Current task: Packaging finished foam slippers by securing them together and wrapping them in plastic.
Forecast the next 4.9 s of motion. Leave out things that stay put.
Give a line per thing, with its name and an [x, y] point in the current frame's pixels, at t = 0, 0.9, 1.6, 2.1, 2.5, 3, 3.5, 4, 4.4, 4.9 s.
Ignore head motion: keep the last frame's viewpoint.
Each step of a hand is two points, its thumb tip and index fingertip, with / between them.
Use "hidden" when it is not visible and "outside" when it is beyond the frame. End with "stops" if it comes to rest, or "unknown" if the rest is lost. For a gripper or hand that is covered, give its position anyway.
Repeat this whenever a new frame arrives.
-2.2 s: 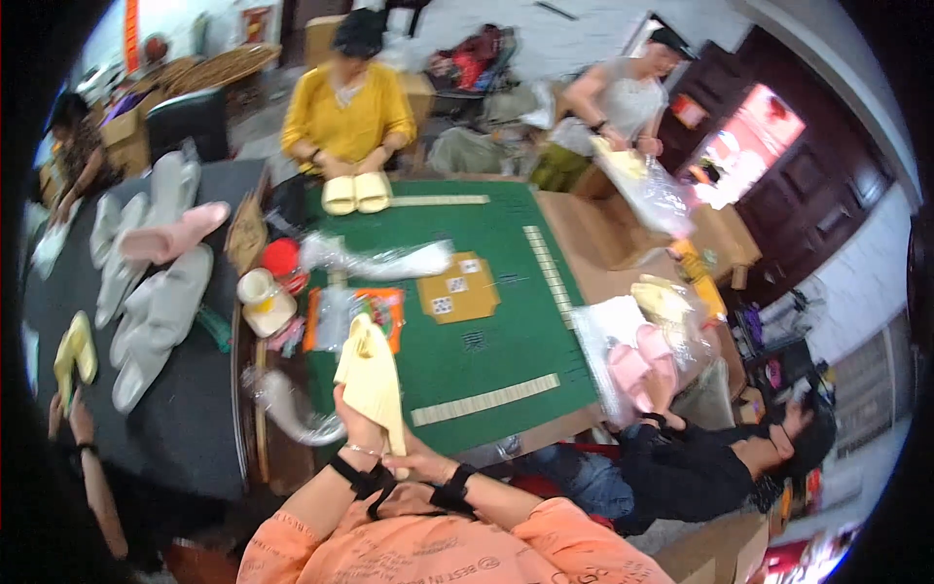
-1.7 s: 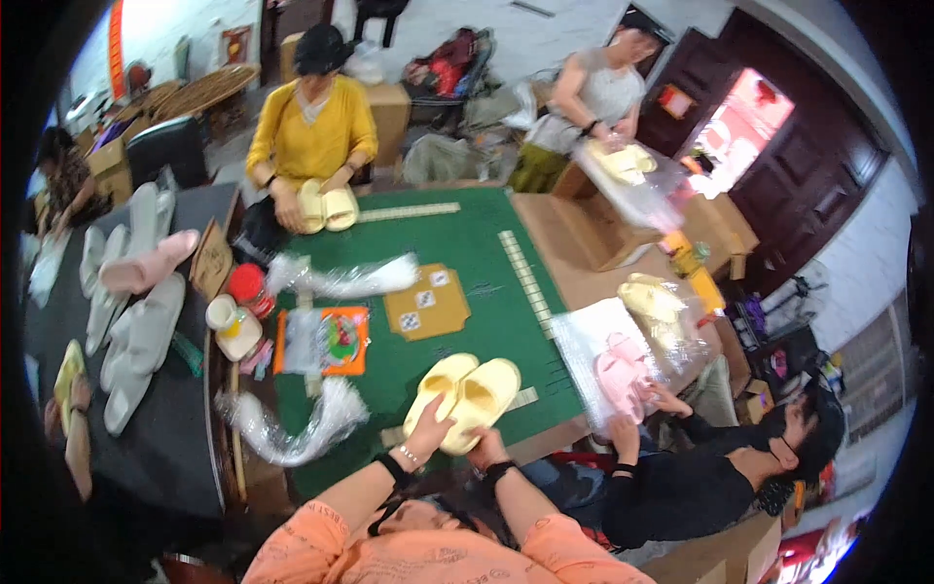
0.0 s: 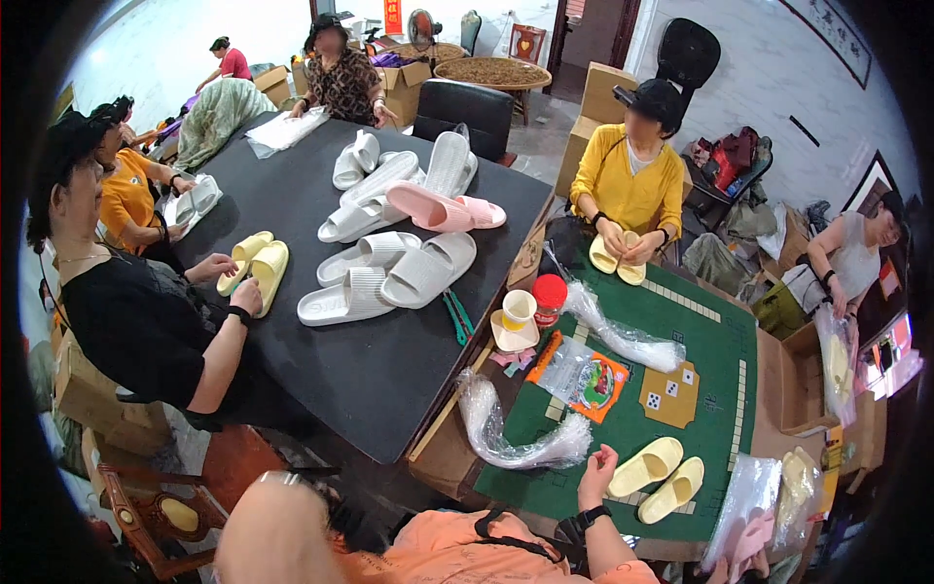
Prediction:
gray foam slipper: [419, 273] [424, 270] [548, 425] [557, 465] [562, 487] [580, 487] [590, 481] stops
gray foam slipper: hidden hidden [620, 437] [633, 499] [584, 501] [615, 505] [628, 497] stops
thin plastic loop tie: hidden hidden hidden hidden hidden hidden hidden [589, 422] [631, 440] [638, 502]
left hand: outside [416, 286]/[417, 283] [519, 426]/[533, 426] [549, 432]/[549, 433] [581, 460]/[575, 457] [601, 450]/[593, 451] [565, 464]/[574, 439] [527, 458]/[534, 438] [528, 454]/[536, 439] [612, 500]/[610, 495]
right hand: [593, 458]/[602, 447] [587, 467]/[593, 460] [638, 447]/[640, 433] [673, 475]/[668, 474] [608, 464]/[605, 459] [635, 469]/[628, 472] [627, 444]/[629, 442] [591, 423]/[591, 426] [684, 432]/[677, 432] [666, 501]/[662, 505]

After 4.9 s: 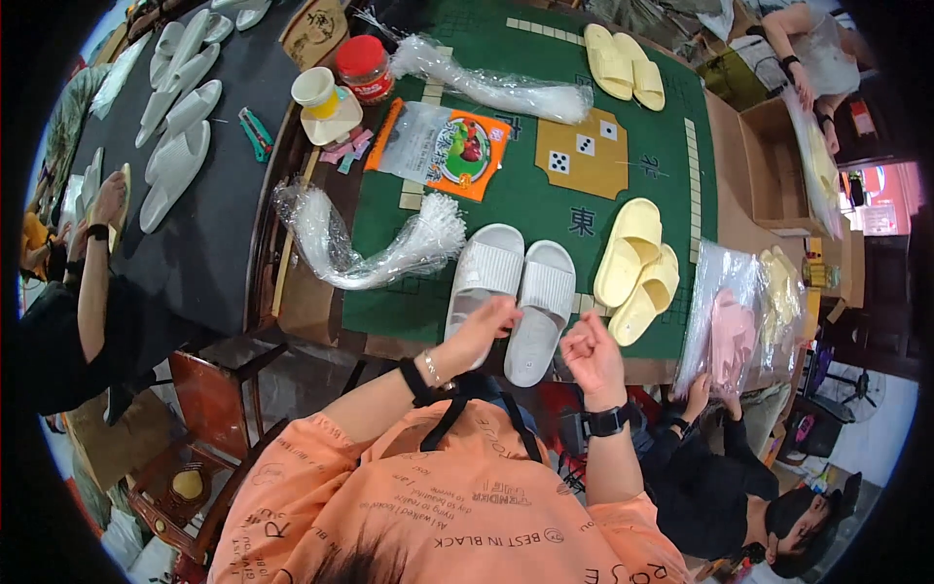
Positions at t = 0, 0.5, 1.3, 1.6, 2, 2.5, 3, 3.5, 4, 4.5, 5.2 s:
thin plastic loop tie: [552, 314] [537, 301] [504, 323] [492, 328] [512, 309] [514, 309] [510, 309] [496, 308] [509, 308] [507, 307] [524, 292]
left hand: [509, 314]/[510, 306] [430, 242]/[444, 246] [502, 319]/[501, 312] [488, 324]/[488, 325] [488, 296]/[492, 295] [497, 288]/[495, 285] [498, 293]/[496, 287] [469, 310]/[464, 306] [485, 294]/[484, 292] [476, 300]/[467, 296] [474, 279]/[485, 271]
right hand: [596, 311]/[590, 317] [635, 343]/[629, 344] [505, 326]/[494, 332] [498, 335]/[489, 341] [533, 310]/[524, 308] [533, 306]/[530, 311] [530, 296]/[528, 298] [527, 296]/[529, 295] [528, 303]/[527, 300] [534, 308]/[534, 307] [562, 261]/[569, 268]

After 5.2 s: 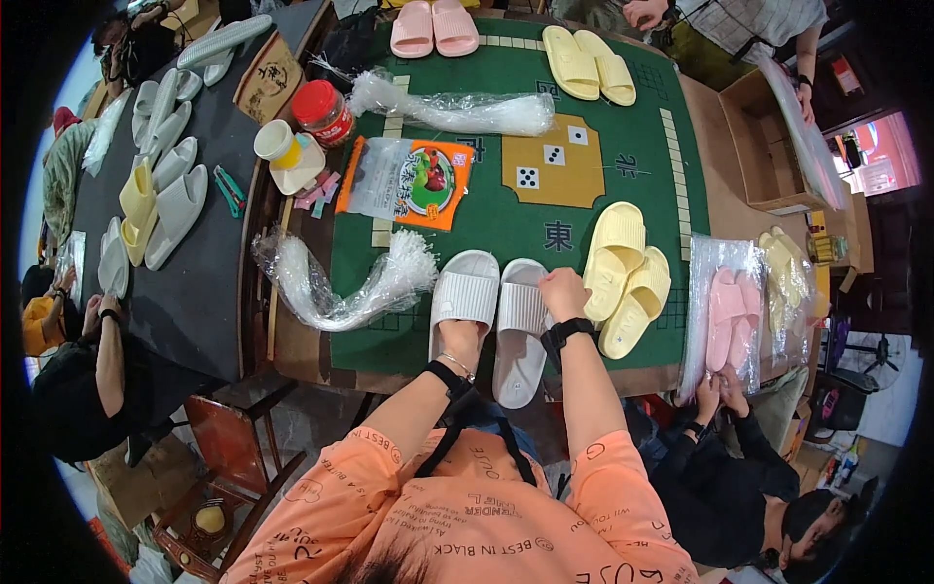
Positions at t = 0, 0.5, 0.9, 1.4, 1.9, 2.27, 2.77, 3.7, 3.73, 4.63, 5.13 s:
thin plastic loop tie: [508, 314] [485, 272] [495, 274] [505, 259] [513, 263] [514, 262] [509, 263] [512, 263] [512, 263] [511, 264] [506, 273]
left hand: [456, 307]/[467, 297] [458, 295]/[466, 286] [466, 328]/[463, 310] [491, 265]/[497, 261] [508, 268]/[509, 266] [508, 268]/[509, 266] [502, 269]/[503, 267] [507, 271]/[508, 271] [506, 271]/[507, 271] [507, 269]/[504, 275] [501, 273]/[501, 275]
right hand: [542, 278]/[551, 283] [487, 267]/[496, 271] [505, 269]/[504, 271] [523, 256]/[515, 258] [523, 263]/[515, 262] [523, 263]/[515, 265] [516, 263]/[511, 265] [519, 263]/[515, 264] [519, 263]/[515, 264] [516, 267]/[513, 269] [511, 270]/[508, 270]

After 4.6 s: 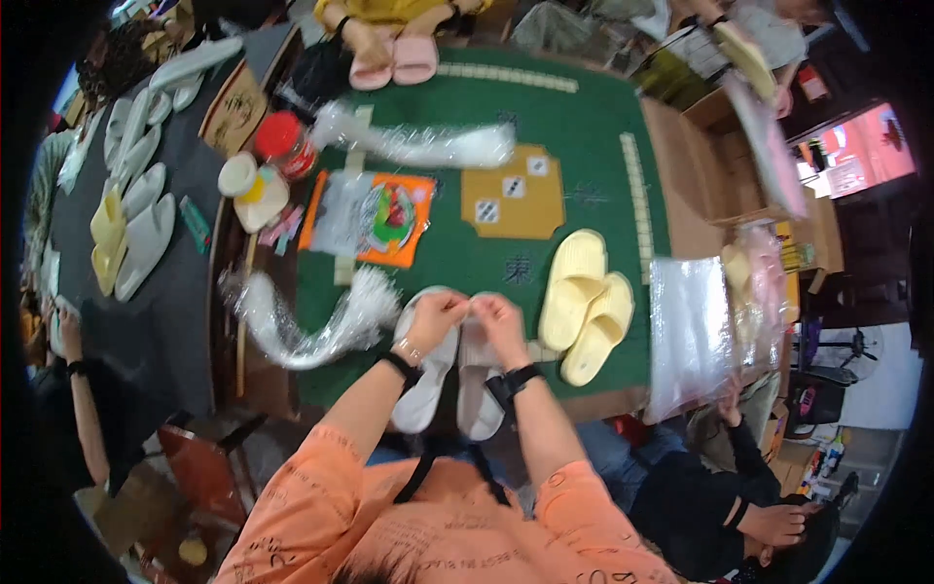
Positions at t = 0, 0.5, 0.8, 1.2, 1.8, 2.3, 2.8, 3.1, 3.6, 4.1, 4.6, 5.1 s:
gray foam slipper: [425, 364] [425, 364] [419, 374] [412, 370] [465, 326] [446, 334] [455, 315] [475, 320] [488, 314] [542, 292] [531, 290] [531, 290]
gray foam slipper: [479, 371] [479, 371] [479, 376] [485, 366] [523, 349] [528, 336] [519, 327] [532, 343] [546, 325] [591, 316] [567, 336] [567, 336]
yellow foam slipper: [107, 226] [107, 226] [107, 226] [107, 226] [107, 226] [107, 226] [120, 238] [130, 228] [98, 284] [379, 264] [403, 286] [434, 351]
yellow foam slipper: [105, 266] [105, 266] [105, 266] [105, 266] [105, 266] [105, 266] [104, 279] [109, 270] [169, 307] [428, 379] [460, 385] [502, 401]
left hand: [466, 306]/[463, 312] [460, 310]/[460, 312] [460, 325]/[459, 307] [383, 356]/[381, 333] [263, 313]/[252, 293] [166, 272]/[161, 267] [115, 257]/[121, 248] [122, 253]/[129, 244] [133, 317]/[143, 297] [380, 342]/[390, 324] [399, 323]/[430, 312] [418, 372]/[425, 357]
right hand: [475, 304]/[472, 306] [470, 306]/[467, 306] [469, 320]/[475, 307] [452, 364]/[457, 317] [512, 306]/[516, 270] [474, 329]/[479, 301] [497, 359]/[515, 344] [492, 376]/[508, 354] [490, 330]/[518, 310] [541, 312]/[556, 298] [493, 401]/[487, 355] [538, 391]/[501, 369]

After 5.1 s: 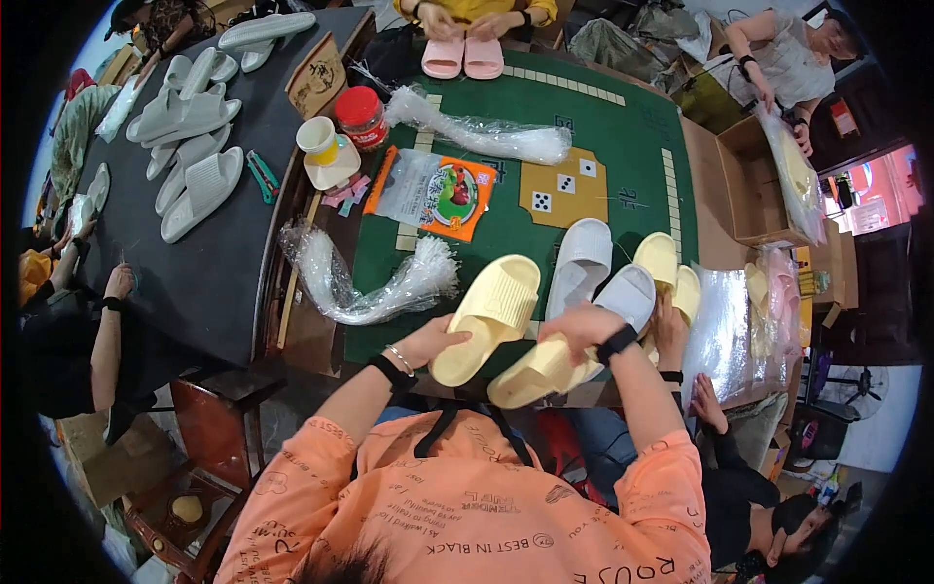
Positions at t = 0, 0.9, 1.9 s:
yellow foam slipper: [487, 317] [446, 321] [446, 321]
yellow foam slipper: [544, 369] [505, 307] [500, 300]
left hand: [469, 335]/[475, 324] [377, 302]/[371, 290] [372, 310]/[369, 302]
right hand: [577, 364]/[545, 341] [480, 330]/[491, 316] [433, 221]/[436, 233]

